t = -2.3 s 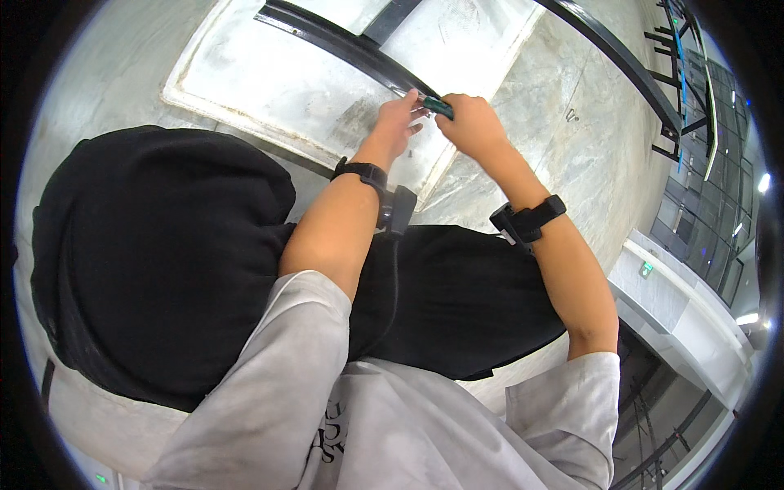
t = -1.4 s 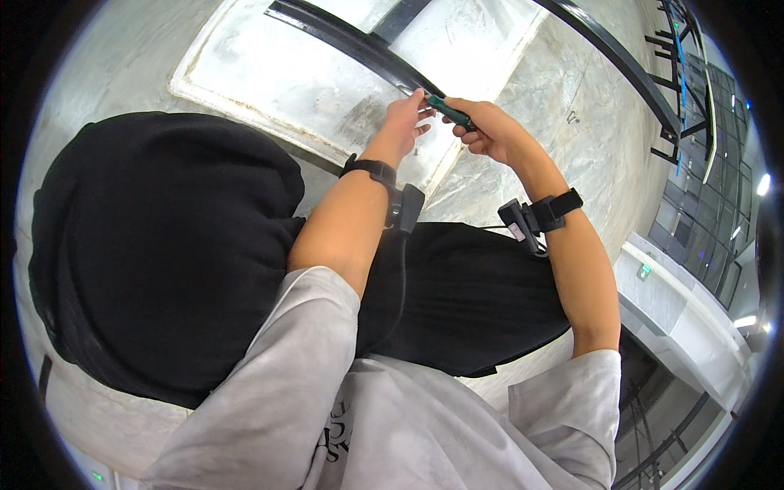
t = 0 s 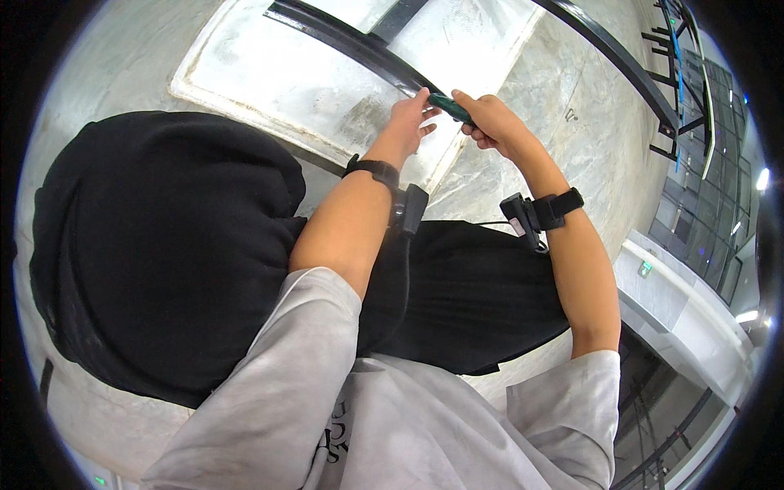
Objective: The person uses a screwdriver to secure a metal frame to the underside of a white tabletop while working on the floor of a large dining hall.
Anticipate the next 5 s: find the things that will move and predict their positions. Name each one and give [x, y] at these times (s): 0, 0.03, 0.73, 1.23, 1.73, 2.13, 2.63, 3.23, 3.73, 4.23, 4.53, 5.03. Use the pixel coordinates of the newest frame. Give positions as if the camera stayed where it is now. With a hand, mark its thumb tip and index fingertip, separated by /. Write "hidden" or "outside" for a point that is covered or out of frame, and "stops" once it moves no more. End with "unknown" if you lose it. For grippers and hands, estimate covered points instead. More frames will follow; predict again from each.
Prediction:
green-handled screwdriver: [442, 103] [442, 103] [444, 95] [447, 100] [448, 99] [449, 98] [450, 96] [452, 96] [451, 99] [448, 98] [449, 98] [458, 101]
left hand: [427, 90]/[436, 98] [426, 90]/[436, 98] [432, 89]/[443, 98] [445, 85]/[451, 97] [448, 87]/[452, 97] [445, 87]/[451, 98] [444, 87]/[450, 96] [445, 88]/[450, 94] stops
right hand: [454, 95]/[464, 123] [454, 96]/[462, 123] [456, 104]/[467, 114] [453, 110]/[467, 110] [455, 102]/[470, 98] [461, 104]/[474, 96] [458, 106]/[473, 102] [459, 98]/[473, 88] [464, 100]/[478, 93] [461, 106]/[476, 99] [460, 104]/[475, 97] [462, 106]/[473, 93]

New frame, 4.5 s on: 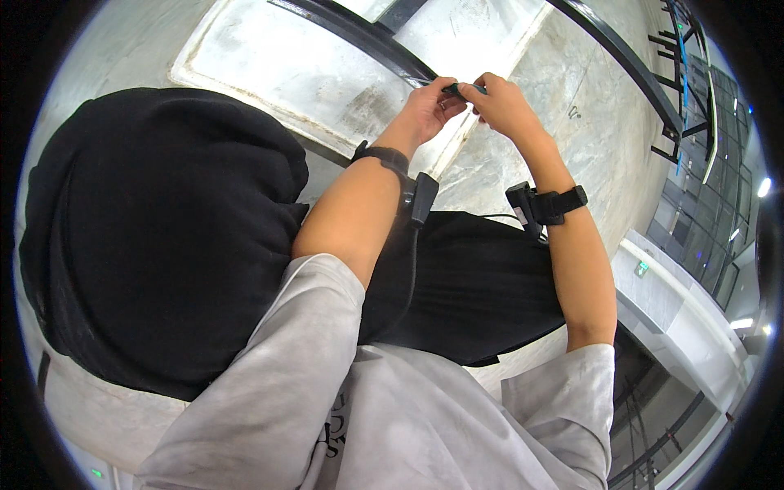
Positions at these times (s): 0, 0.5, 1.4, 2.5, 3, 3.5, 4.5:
green-handled screwdriver: [453, 89] [462, 93] [455, 88] [479, 66] [431, 32] [359, 29] [343, 5]
left hand: [452, 79]/[456, 86] [454, 84]/[457, 89] [397, 87]/[411, 91] [389, 99]/[381, 109] [373, 69]/[377, 74] [337, 24]/[358, 17] [338, 14]/[360, 7]
right hand: [464, 96]/[479, 90] [466, 99]/[478, 86] [470, 99]/[479, 81] [498, 71]/[511, 76] [443, 35]/[455, 30] [375, 39]/[388, 32] outside

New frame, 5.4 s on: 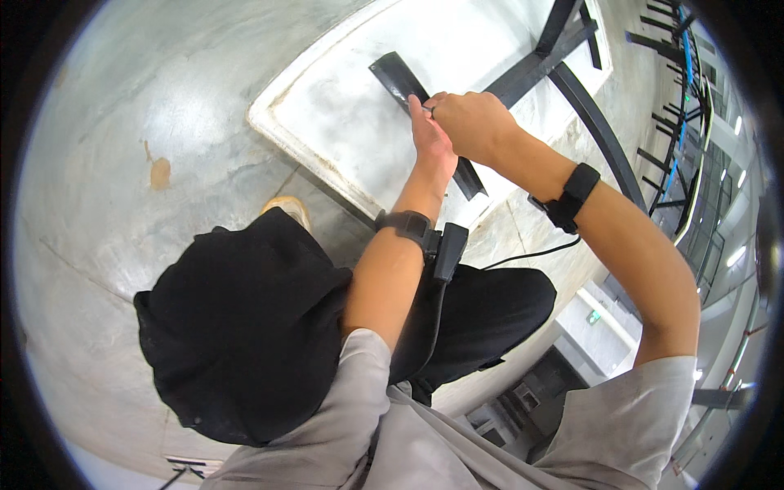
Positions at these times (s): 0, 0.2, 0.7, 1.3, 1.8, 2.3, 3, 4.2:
green-handled screwdriver: [430, 111] [446, 112] [440, 115] [429, 111] [421, 107] [439, 119] [456, 146] [445, 133]
left hand: [416, 102]/[444, 99] [419, 98]/[445, 94] [417, 102]/[448, 105] [412, 103]/[428, 102] [404, 97]/[409, 100] [431, 99]/[436, 110] [445, 121]/[454, 124] [430, 113]/[445, 118]
right hand: [450, 128]/[454, 118] [450, 123]/[456, 115] [451, 115]/[454, 123] [438, 130]/[440, 127] [438, 121]/[439, 129] [447, 136]/[460, 126] [457, 141]/[461, 162] [456, 133]/[457, 151]

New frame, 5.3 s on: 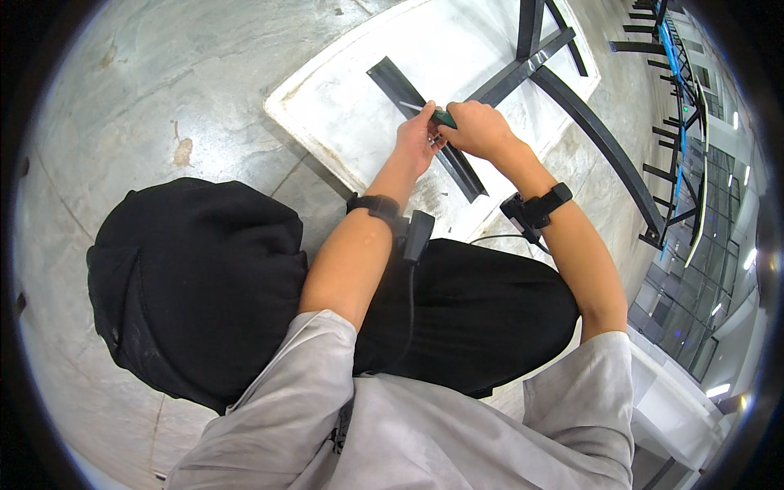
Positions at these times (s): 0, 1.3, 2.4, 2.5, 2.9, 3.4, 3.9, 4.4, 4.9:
green-handled screwdriver: [440, 116] [446, 106] [446, 108] [447, 110] [448, 105] stops
right hand: [448, 126]/[459, 124] [452, 116]/[456, 104] [450, 116]/[451, 96] [451, 115]/[457, 99] [457, 117]/[460, 101] [452, 114]/[466, 103] [450, 112]/[462, 100] [454, 112]/[468, 99] [459, 112]/[469, 97]

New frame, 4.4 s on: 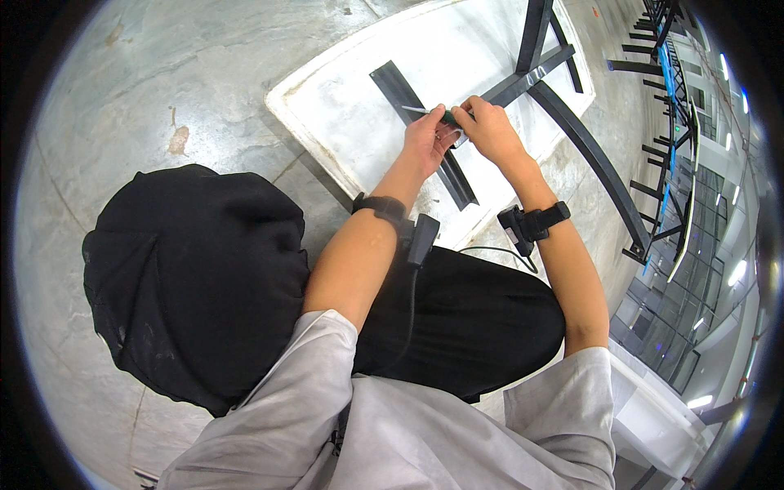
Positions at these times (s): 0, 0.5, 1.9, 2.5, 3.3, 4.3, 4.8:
green-handled screwdriver: [448, 116] [452, 114] [466, 125] [451, 113] [426, 85] [416, 89] [412, 90]
left hand: [439, 109]/[450, 113] [441, 110]/[448, 113] [404, 134]/[411, 137] [407, 141]/[418, 148] [412, 85]/[424, 79] [406, 91]/[422, 90] [400, 85]/[415, 91]
right hand: [455, 122]/[470, 109] [460, 121]/[471, 108] [483, 132]/[490, 121] [463, 107]/[475, 102] [438, 92]/[446, 88] [428, 100]/[430, 88] [422, 103]/[429, 93]

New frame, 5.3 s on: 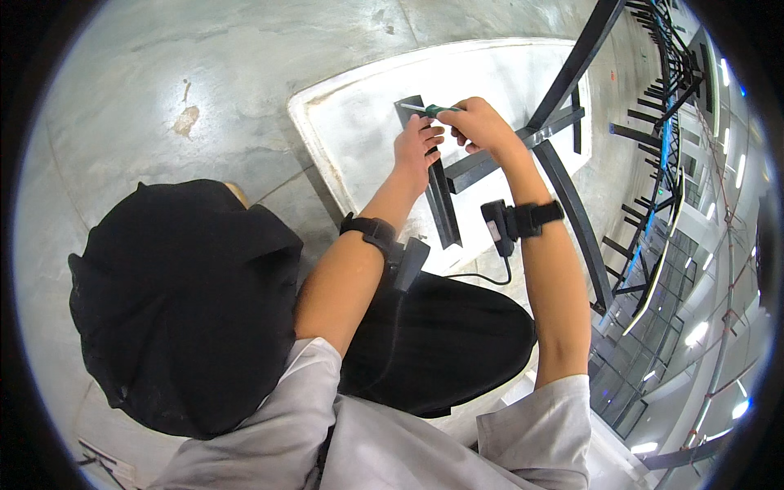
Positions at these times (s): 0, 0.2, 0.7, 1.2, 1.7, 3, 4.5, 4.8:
green-handled screwdriver: [435, 111] [434, 114] [441, 111] [438, 111] [445, 115] [431, 113] [437, 129] [431, 123]
left hand: [416, 119]/[435, 122] [423, 119]/[444, 122] [432, 105]/[454, 111] [434, 107]/[456, 107] [429, 112]/[447, 113] [422, 113]/[434, 117] [424, 120]/[433, 128] [423, 123]/[435, 130]
right hand: [443, 120]/[452, 131] [441, 119]/[451, 128] [444, 116]/[452, 122] [447, 119]/[454, 114] [443, 111]/[445, 123] [437, 131]/[449, 123] [431, 118]/[432, 129] [432, 134]/[436, 141]

